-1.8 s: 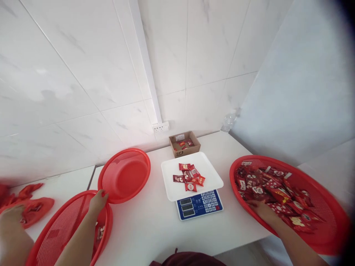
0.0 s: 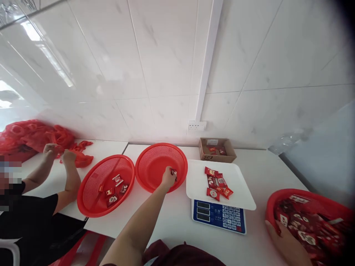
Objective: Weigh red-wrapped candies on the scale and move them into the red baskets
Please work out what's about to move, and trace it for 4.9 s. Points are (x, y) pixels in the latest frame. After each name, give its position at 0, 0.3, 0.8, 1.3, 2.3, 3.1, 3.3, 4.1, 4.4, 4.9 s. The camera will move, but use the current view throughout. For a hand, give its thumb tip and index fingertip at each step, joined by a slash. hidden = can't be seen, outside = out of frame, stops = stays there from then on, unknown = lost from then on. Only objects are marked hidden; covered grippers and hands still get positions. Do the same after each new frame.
dark red candy with white emblem: (174, 173) (170, 174) (163, 176) stops
red candy with gold label: (211, 171) (211, 171) (209, 171) (199, 166) (152, 176) stops
red candy with round white label: (213, 194) (213, 194) (213, 194) (213, 194) (211, 189) (172, 176) stops
dark red candy with white lettering: (209, 176) (209, 176) (209, 176) (209, 176) (209, 176) (210, 176) (210, 181) (168, 167) stops
small red candy: hidden hidden hidden (220, 185) (220, 185) (220, 185) (220, 185) (220, 185) (219, 186) (177, 170)
left hand: (175, 174)/(173, 167) (178, 173)/(177, 166) (209, 180)/(216, 175) (195, 172)/(197, 166) (209, 191)/(210, 188) (208, 185)/(216, 180) (207, 183)/(211, 181) (201, 182)/(204, 177) (214, 192)/(222, 191) (179, 169)/(179, 168)

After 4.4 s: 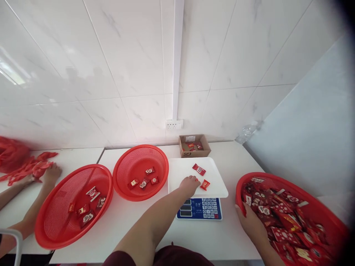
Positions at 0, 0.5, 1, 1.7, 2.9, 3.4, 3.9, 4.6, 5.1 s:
small red candy: (197, 183) (158, 172) (146, 178) hidden hidden hidden hidden hidden hidden
red and orange candy: (205, 185) (205, 185) (207, 186) (162, 171) hidden hidden hidden hidden hidden
handful of red-wrapped candies: hidden hidden hidden hidden hidden hidden (276, 224) (279, 236) (264, 229)
left hand: (194, 189)/(201, 186) (160, 171)/(160, 171) (207, 194)/(210, 192) (171, 174)/(173, 171) (188, 179)/(187, 174) (225, 224)/(228, 219) (235, 226)/(237, 223) (289, 234)/(272, 216) (267, 221)/(253, 209)

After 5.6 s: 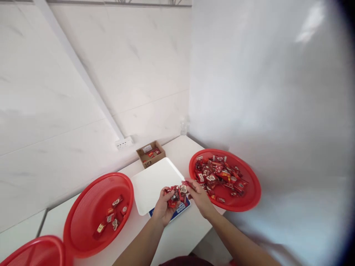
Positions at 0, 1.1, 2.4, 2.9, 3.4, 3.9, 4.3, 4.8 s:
round red plastic basket: (100, 214) (100, 214) (100, 214) (97, 208) (84, 204) stops
handful of red-wrapped candies: (177, 196) (152, 213) (140, 225) (115, 234) (90, 240) (150, 228) (144, 236) (145, 242)
dark red packet with white label: (187, 185) (172, 180) stops
red candy with white dots: hidden (159, 195) (158, 186) stops
small dark red candy: hidden hidden (165, 209) (169, 212) (172, 207) (163, 223) (170, 210) (163, 183)
slim red and white candy stick: hidden hidden hidden hidden hidden hidden (150, 224) (152, 233)
left hand: (174, 190)/(168, 189) (151, 205)/(150, 200) (141, 212)/(142, 211) (113, 227)/(115, 222) (89, 233)/(87, 232) (156, 218)/(158, 217) (145, 218)/(147, 222) (148, 224)/(149, 227)
right hand: (186, 185)/(184, 179) (156, 194)/(156, 193) (160, 214)/(160, 208) (166, 215)/(167, 209) (169, 210)/(171, 205) (157, 228)/(149, 221) (161, 215)/(161, 212) (159, 207)/(159, 201)

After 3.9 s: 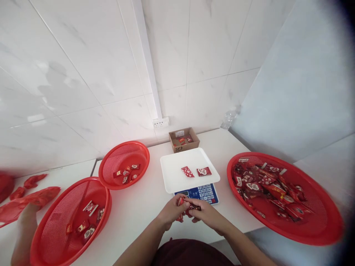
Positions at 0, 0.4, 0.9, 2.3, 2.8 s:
handful of red-wrapped candies: (181, 208) (173, 211) (175, 216) (183, 230) (180, 224)
small dark red candy: (191, 208) (198, 198) (195, 170) stops
slim red and white candy stick: hidden (179, 203) (183, 213) (204, 230) (212, 188)
left hand: (190, 202)/(189, 201) (176, 196)/(176, 200) (180, 203)/(179, 206) (189, 219)/(185, 219) (187, 216)/(183, 218)
right hand: (190, 211)/(180, 200) (193, 200)/(192, 197) (193, 193)/(190, 186) (208, 233)/(209, 236) (215, 196)/(216, 198)

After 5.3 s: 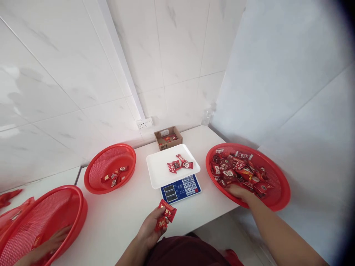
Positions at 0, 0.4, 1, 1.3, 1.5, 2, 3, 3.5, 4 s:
handful of red-wrapped candies: (165, 216) (165, 214) (161, 215) (167, 212) (171, 211) (172, 217) (165, 216) hidden hidden
small red and gold candy: hidden (227, 174) (182, 167) stops
long red candy packet: (168, 210) (169, 209) (165, 210) (171, 208) (175, 207) (176, 212) stops
left hand: (165, 205)/(166, 209) (166, 204)/(166, 208) (162, 205)/(162, 208) (170, 206)/(171, 207) (175, 206)/(175, 207) (176, 209)/(180, 215) (164, 200)/(168, 204) (138, 193)/(137, 183) (123, 193)/(117, 183)

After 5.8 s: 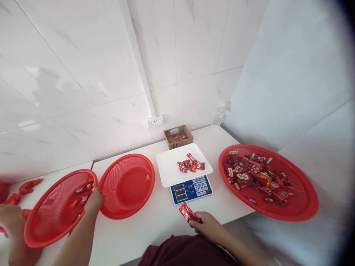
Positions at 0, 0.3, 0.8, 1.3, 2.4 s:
handful of red-wrapped candies: hidden (160, 210) (178, 214) (183, 214) (174, 208)
long red candy packet: (189, 214) (185, 207) (182, 207) (187, 213) hidden
left hand: (104, 188)/(99, 185) (160, 193)/(165, 195) (179, 196)/(186, 207) (187, 216)/(188, 212) (178, 201)/(177, 200)
right hand: (190, 221)/(192, 227) (184, 214)/(186, 220) (180, 212)/(183, 219) (186, 224)/(184, 221) (235, 180)/(239, 172)

